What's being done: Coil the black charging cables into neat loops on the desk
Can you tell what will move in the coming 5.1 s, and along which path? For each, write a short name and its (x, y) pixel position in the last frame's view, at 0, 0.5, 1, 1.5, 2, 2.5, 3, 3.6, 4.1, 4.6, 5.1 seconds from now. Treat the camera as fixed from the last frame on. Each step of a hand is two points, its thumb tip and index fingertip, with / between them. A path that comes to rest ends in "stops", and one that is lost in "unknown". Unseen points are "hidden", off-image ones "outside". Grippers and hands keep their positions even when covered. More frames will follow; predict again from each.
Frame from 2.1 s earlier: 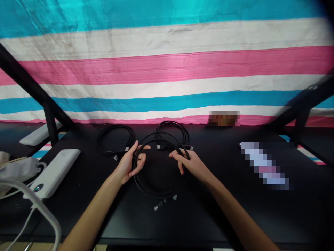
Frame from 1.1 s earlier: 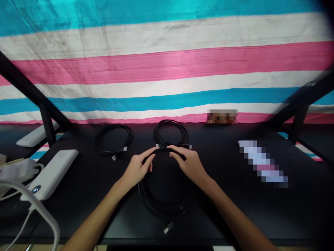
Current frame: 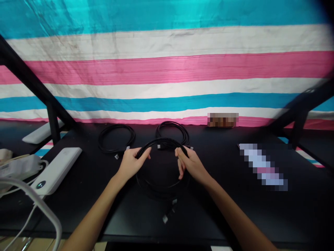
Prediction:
black charging cable: (162, 169) (172, 147) (165, 141) (165, 144) (166, 143) (167, 142) (160, 156) (161, 165) (164, 174) (163, 176) (163, 178)
left hand: (151, 150)/(149, 159) (159, 155)/(159, 170) (154, 149)/(155, 158) (150, 149)/(161, 164) (150, 150)/(164, 164) (156, 155)/(154, 181) (143, 142)/(141, 139) (141, 140)/(154, 147) (151, 145)/(159, 152) (152, 148)/(160, 154) (151, 146)/(160, 156)
right hand: (177, 148)/(176, 155) (187, 139)/(185, 143) (172, 153)/(169, 155) (175, 153)/(173, 151) (177, 151)/(174, 145) (185, 144)/(178, 144) (182, 144)/(172, 146) (174, 150)/(170, 150) (175, 149)/(171, 140) (176, 151)/(170, 142) (177, 150)/(170, 143)

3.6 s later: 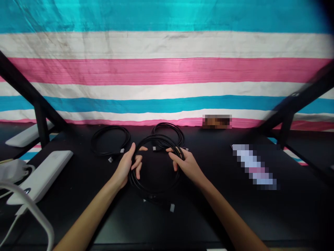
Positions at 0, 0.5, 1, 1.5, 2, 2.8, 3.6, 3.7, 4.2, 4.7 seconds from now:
black charging cable: (156, 167) (159, 177) (158, 179) (158, 181) (158, 182) (160, 170) (162, 163) (158, 160) (157, 145) (171, 134)
left hand: (136, 143)/(149, 149) (146, 148)/(154, 154) (147, 150)/(155, 156) (146, 149)/(155, 158) (150, 158)/(152, 149) (150, 154)/(153, 153) (146, 149)/(149, 161) (143, 147)/(145, 157) (146, 151)/(144, 151) (161, 138)/(160, 137)
right hand: (169, 153)/(166, 152) (170, 151)/(167, 142) (171, 153)/(165, 144) (172, 152)/(165, 145) (168, 155)/(163, 145) (177, 146)/(173, 139) (174, 147)/(167, 143) (169, 153)/(164, 149) (166, 163)/(160, 161) (189, 140)/(183, 138)

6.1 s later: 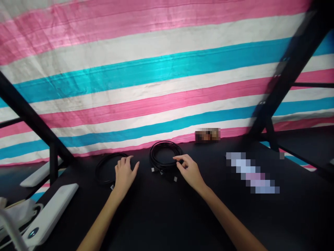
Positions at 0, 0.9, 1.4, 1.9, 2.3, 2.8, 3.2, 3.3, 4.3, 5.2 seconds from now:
black charging cable: (113, 169) (122, 177) (138, 180) (135, 178) (145, 179) (150, 177) (154, 176) (155, 177) (156, 177) (148, 150)
left hand: (138, 163)/(133, 157) (118, 170)/(112, 164) (119, 174)/(119, 170) (116, 171)/(119, 171) (128, 174)/(127, 174) (130, 161)/(133, 169) (131, 161)/(133, 169) (131, 162)/(133, 169) (131, 164)/(136, 162) (91, 159)/(100, 163)
right hand: (179, 162)/(174, 159) (174, 164)/(171, 165) (172, 166)/(169, 167) (170, 167)/(168, 166) (163, 174)/(161, 171) (169, 165)/(165, 162) (175, 161)/(172, 160) (178, 160)/(174, 157) (174, 161)/(175, 160) (212, 140)/(209, 148)

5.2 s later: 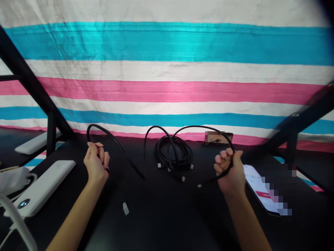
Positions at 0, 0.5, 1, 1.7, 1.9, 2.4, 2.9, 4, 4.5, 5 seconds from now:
black charging cable: (159, 143) (161, 135) (162, 142) (146, 177) (149, 179) (162, 186) (180, 180) (163, 195) (163, 176) (163, 180)
right hand: (241, 147)/(230, 155) (298, 157)/(273, 165) (305, 158)/(284, 162) (172, 175)/(159, 167) (167, 188)/(154, 182) (194, 177)/(167, 176) (215, 199)/(197, 216) (176, 167)/(174, 160) (182, 161)/(181, 165) (178, 163)/(178, 154)

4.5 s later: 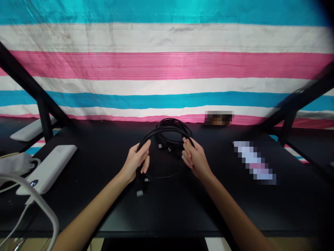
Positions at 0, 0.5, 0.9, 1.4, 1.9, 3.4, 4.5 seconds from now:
black charging cable: (164, 153) (165, 157) (163, 169) (163, 171) (154, 146) (158, 141) (175, 129)
left hand: (152, 142)/(148, 154) (150, 141)/(143, 156) (157, 148)/(155, 149) (152, 146)/(154, 144) (135, 135)/(134, 143) (143, 139)/(139, 151) (150, 140)/(149, 137)
right hand: (183, 139)/(182, 143) (179, 142)/(179, 133) (174, 146)/(171, 142) (173, 148)/(170, 144) (162, 158)/(162, 164) (171, 146)/(172, 150) (190, 137)/(194, 131)

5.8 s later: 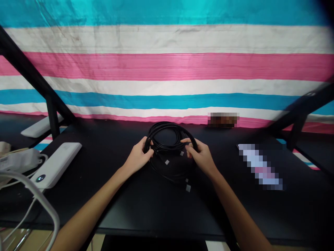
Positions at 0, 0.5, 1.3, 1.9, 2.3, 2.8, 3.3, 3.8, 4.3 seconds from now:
black charging cable: (171, 151) (170, 167) (169, 178) (175, 156) (175, 144) (168, 136) stops
left hand: (152, 149)/(153, 145) (151, 138)/(165, 147) (160, 151)/(162, 145) (161, 147)/(157, 155) (160, 147)/(159, 155) (157, 141)/(155, 148) (161, 147)/(152, 136) (146, 141)/(146, 137) (142, 142)/(142, 142)
right hand: (186, 145)/(181, 140) (188, 141)/(180, 135) (179, 149)/(173, 143) (196, 136)/(193, 141) (196, 134)/(192, 138) (183, 142)/(181, 145) (182, 140)/(181, 138) (194, 139)/(194, 133) (197, 144)/(202, 142)

